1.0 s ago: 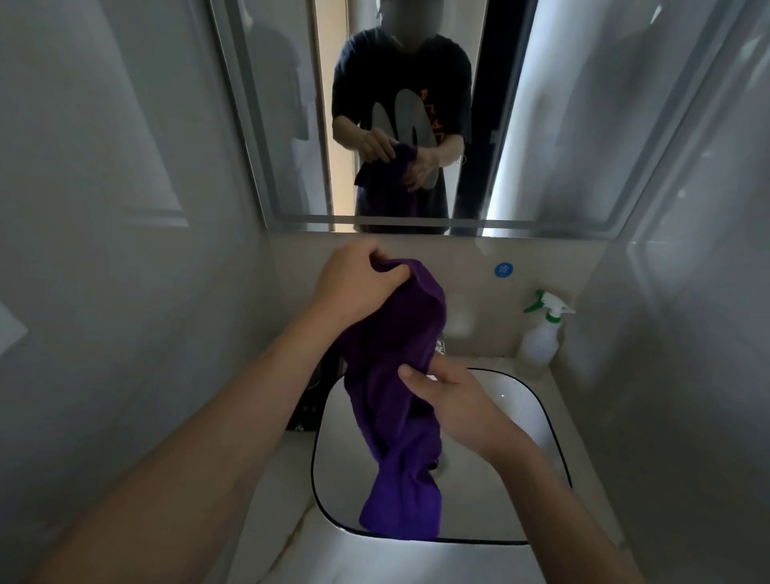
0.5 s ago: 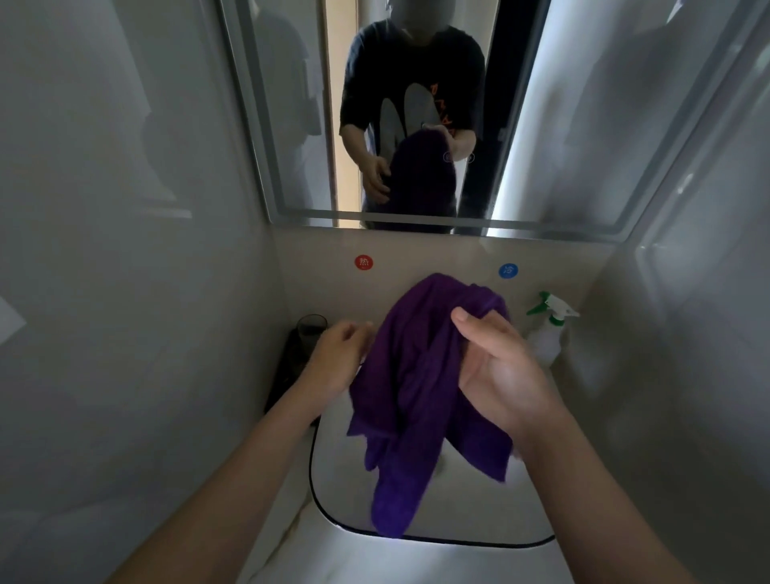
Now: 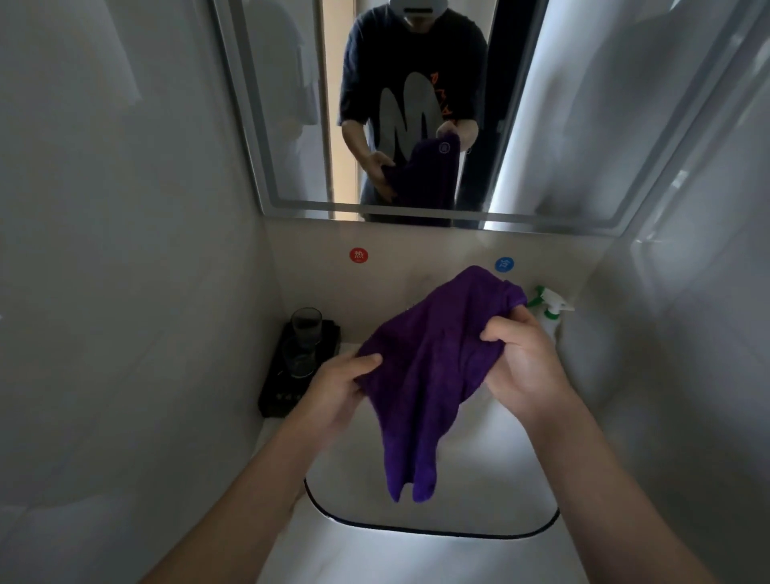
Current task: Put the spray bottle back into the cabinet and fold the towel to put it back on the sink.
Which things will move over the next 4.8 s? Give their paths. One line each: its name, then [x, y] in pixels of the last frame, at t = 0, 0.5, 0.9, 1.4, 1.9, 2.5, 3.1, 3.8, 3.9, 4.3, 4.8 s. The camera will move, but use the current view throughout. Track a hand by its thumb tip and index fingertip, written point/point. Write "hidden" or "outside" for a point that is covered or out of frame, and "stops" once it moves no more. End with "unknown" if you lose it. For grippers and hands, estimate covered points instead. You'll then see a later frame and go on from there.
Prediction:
purple towel: [428, 361] [427, 390] [422, 390] [432, 378] [468, 347] [503, 284] [514, 343] [535, 348] [524, 347] [513, 358] [501, 341]
left hand: [383, 362]/[391, 356] [370, 293]/[377, 280] [348, 289]/[357, 279] [318, 277]/[308, 259] [322, 237]/[339, 223] [336, 154]/[347, 155] [419, 153]/[435, 134] [543, 206]/[549, 171] [523, 196]/[552, 180] [498, 179]/[544, 178] [427, 192]/[493, 203]
right hand: [471, 339]/[463, 299] [515, 399]/[514, 372] [529, 371]/[530, 367] [540, 359]/[541, 337] [615, 288]/[610, 281] [681, 221]/[679, 209] [678, 208]/[653, 179] [665, 240]/[563, 177] [640, 244]/[561, 182] [577, 273]/[550, 261] [578, 251]/[608, 230]

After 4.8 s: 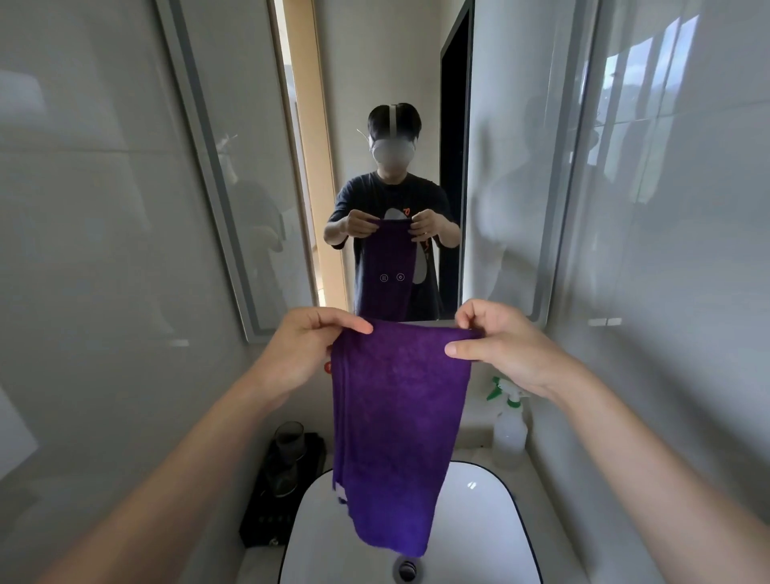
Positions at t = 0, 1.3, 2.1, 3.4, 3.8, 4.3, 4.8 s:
purple towel: [397, 427] [401, 415] [423, 432] [266, 507] [246, 524] [247, 474] outside
left hand: [337, 325]/[374, 330] [380, 285]/[375, 271] [391, 377]/[391, 345] [215, 468]/[231, 455] [193, 513]/[194, 520] [209, 482]/[216, 457] outside
right hand: [444, 354]/[457, 338] [414, 374]/[392, 355] [460, 349]/[436, 355] [301, 483]/[298, 466] [272, 483]/[286, 492] [269, 452]/[266, 456] outside

